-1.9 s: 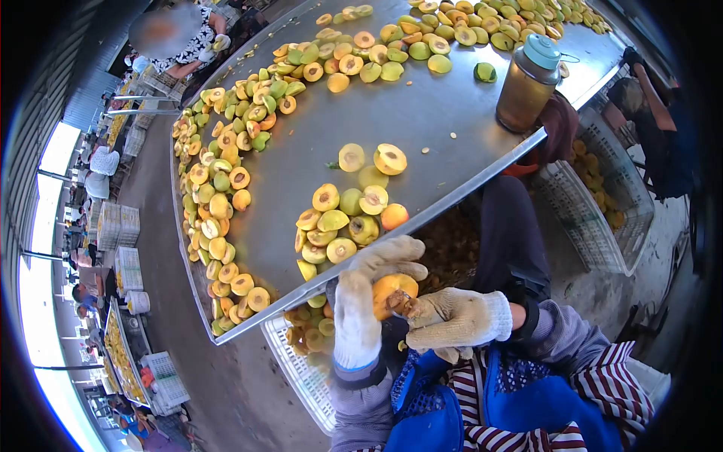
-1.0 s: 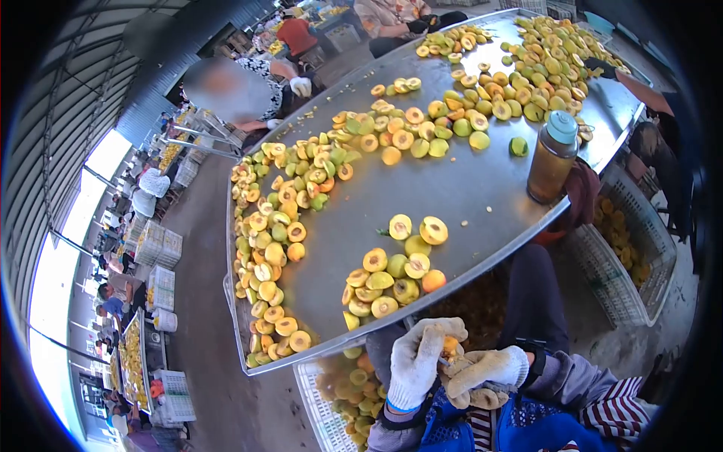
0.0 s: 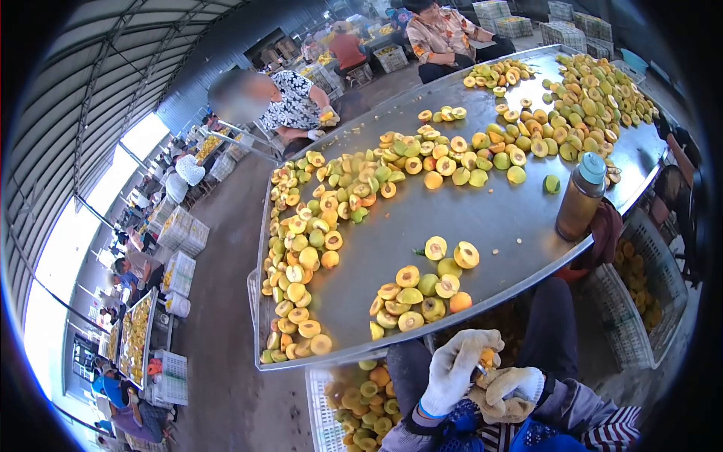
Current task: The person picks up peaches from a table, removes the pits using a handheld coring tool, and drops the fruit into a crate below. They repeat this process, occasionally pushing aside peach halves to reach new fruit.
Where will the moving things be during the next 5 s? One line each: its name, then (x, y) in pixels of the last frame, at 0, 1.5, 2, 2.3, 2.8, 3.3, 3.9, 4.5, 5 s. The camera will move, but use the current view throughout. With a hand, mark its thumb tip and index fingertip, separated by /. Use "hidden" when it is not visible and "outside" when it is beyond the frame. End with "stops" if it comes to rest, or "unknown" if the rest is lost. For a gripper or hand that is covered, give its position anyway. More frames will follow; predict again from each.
metal loop coring tool: (482, 371) (461, 347) (471, 325) (463, 352) (462, 360) (467, 364) (471, 365) (472, 370) (478, 367)
yellow peach half: (386, 319) (389, 319) (452, 347) (447, 342) (461, 344) (467, 349) (472, 352) (471, 356) (484, 350)
left hand: (474, 344)/(490, 337) (386, 333)/(385, 316) (455, 346)/(452, 324) (419, 331)/(446, 317) (443, 334)/(463, 322) (448, 326)/(477, 324) (457, 325)/(483, 323) (462, 319)/(492, 331) (476, 325)/(491, 339)
right hand: (484, 398)/(491, 405) (457, 372)/(464, 384) (461, 352)/(461, 354) (460, 373)/(458, 361) (460, 382)/(455, 386) (467, 385)/(464, 388) (470, 385)/(466, 388) (471, 390)/(468, 395) (474, 393)/(479, 405)

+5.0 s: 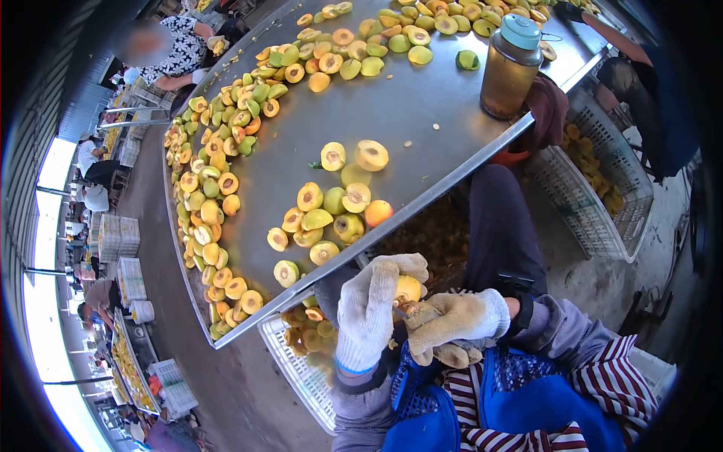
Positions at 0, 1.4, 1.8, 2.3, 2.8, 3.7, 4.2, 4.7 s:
metal loop coring tool: (409, 307) (416, 328) (429, 287) (393, 307) (403, 293) (414, 298) (415, 306) (419, 309)
pale green peach half: (286, 272) (286, 272) (286, 272) (281, 255) (365, 280) (395, 286) (401, 302) (407, 304)
left hand: (380, 262)/(415, 269) (367, 269)/(416, 258) (304, 304)/(295, 300) (288, 255)/(281, 238) (346, 273)/(353, 242) (362, 298)/(383, 245) (353, 295)/(397, 255) (385, 249)/(432, 265)
right hand: (413, 344)/(424, 356) (442, 362)/(454, 374) (437, 318)/(443, 336) (399, 332)/(408, 335) (406, 324)/(407, 314) (418, 329)/(414, 318) (419, 333)/(416, 320) (424, 337)/(426, 327)

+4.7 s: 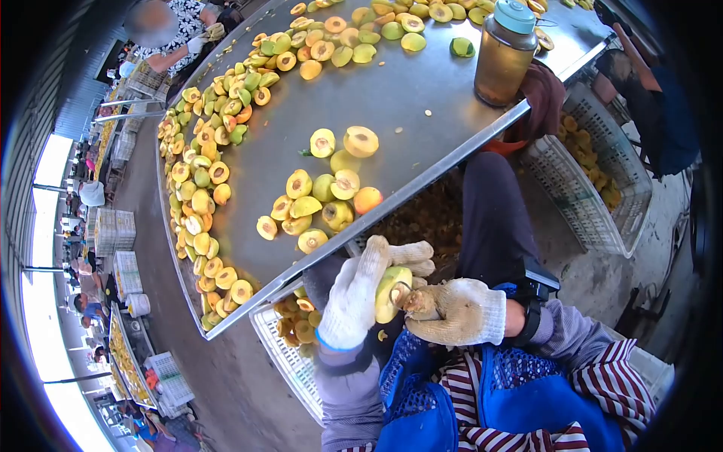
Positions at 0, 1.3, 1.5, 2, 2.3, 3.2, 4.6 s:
metal loop coring tool: (407, 298) (424, 295) (420, 295) (415, 300) (396, 326) (369, 279) (394, 268)
pale green peach half: (391, 293) (425, 272) (428, 273) (423, 281) (420, 280) hidden hidden
yellow-green peach half: (312, 241) (312, 241) (312, 241) (312, 241) (312, 241) (306, 234) (380, 252)
left hand: (366, 233)/(419, 252) (416, 254)/(420, 237) (409, 272)/(435, 244) (374, 266)/(418, 243) (374, 245)/(427, 239) (302, 237)/(307, 215) (348, 230)/(387, 216)
right hand: (411, 328)/(414, 318) (431, 321)/(424, 339) (431, 323)/(430, 340) (432, 338)/(430, 349) (412, 347)/(415, 365) (373, 317)/(391, 325) (400, 314)/(419, 328)

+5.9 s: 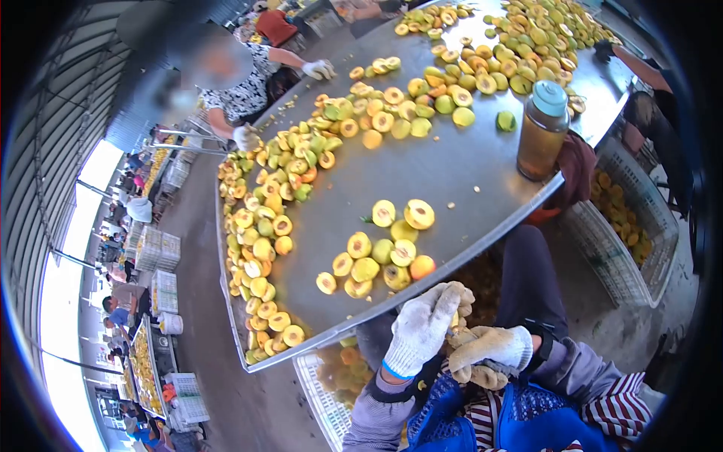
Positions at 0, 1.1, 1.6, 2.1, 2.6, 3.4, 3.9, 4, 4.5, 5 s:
metal loop coring tool: (455, 333) (462, 356) (446, 364) (426, 350) (431, 343) (439, 343) (442, 344) (442, 345) (455, 355) (450, 383)
yellow-green peach half: (455, 318) (471, 338) (445, 337) hidden hidden hidden hidden hidden hidden hidden
golden yellow peach half: (358, 287) (358, 287) (358, 287) (358, 287) (356, 300) (406, 317) (431, 332) (435, 333) (455, 333) (455, 334)
left hand: (454, 290)/(465, 299) (454, 339)/(475, 318) (416, 314)/(457, 307) (350, 297)/(335, 294) (357, 304)/(346, 280) (402, 311)/(402, 292) (402, 332)/(418, 304) (409, 337)/(422, 307) (443, 324)/(449, 306) (425, 305)/(460, 299)
right hand: (450, 365)/(462, 376) (466, 384)/(469, 392) (455, 392)/(458, 402) (431, 379)/(445, 387) (434, 358)/(437, 359) (444, 361)/(446, 360) (443, 366)/(442, 352) (441, 371)/(437, 353) (455, 384)/(466, 395) (475, 404)/(478, 414)

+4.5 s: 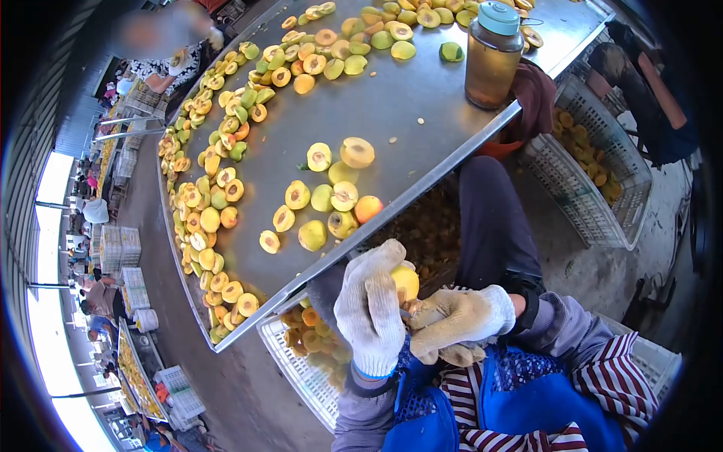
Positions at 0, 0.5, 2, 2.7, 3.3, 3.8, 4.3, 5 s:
metal loop coring tool: (409, 310) (405, 347) (375, 297) (372, 290) (382, 284) (387, 286) (398, 274) (395, 295)
yellow-green peach half with red blush: (312, 235) (312, 235) (312, 235) (320, 256) (355, 278) (371, 275) (378, 271) (379, 288)
left hand: (383, 273)/(391, 250) (360, 252)/(405, 241) (288, 294)/(276, 286) (275, 247)/(318, 227) (301, 267)/(354, 236) (340, 288)/(347, 242) (351, 291)/(355, 231) (319, 264)/(389, 245)
right hand: (413, 347)/(431, 358) (440, 374)/(448, 383) (384, 328)/(385, 318) (374, 325)/(377, 309) (389, 315)/(389, 305) (385, 317)/(375, 298) (400, 310)/(403, 314) (405, 320)/(401, 310)

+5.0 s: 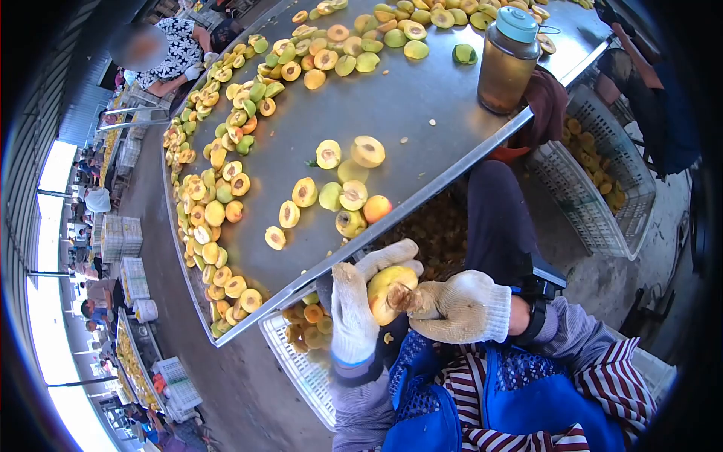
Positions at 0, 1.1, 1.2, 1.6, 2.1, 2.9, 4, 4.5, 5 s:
metal loop coring tool: (404, 298) (411, 296) (418, 300) (428, 310) (418, 310) (409, 283) (417, 288) stops
yellow-green peach half with red blush: (391, 293) (404, 279) (400, 280) (414, 288) (383, 295) hidden hidden hidden hidden
blemished yellow peach half: (350, 223) (350, 223) (350, 223) (350, 223) (350, 223) (342, 222) (411, 279) stops
left hand: (335, 269)/(402, 249) (380, 271)/(396, 241) (393, 276)/(392, 242) (423, 286)/(422, 253) (338, 272)/(383, 251) (336, 215)/(337, 206) (381, 281)/(399, 244) (394, 232)/(424, 237) (401, 238)/(426, 237)
right hand: (414, 323)/(410, 313) (411, 331)/(431, 341) (415, 339)/(432, 349) (435, 344)/(436, 354) (442, 341)/(435, 358) (417, 317)/(429, 322) (418, 320)/(413, 327) (424, 313)/(420, 322) (426, 316)/(420, 324)

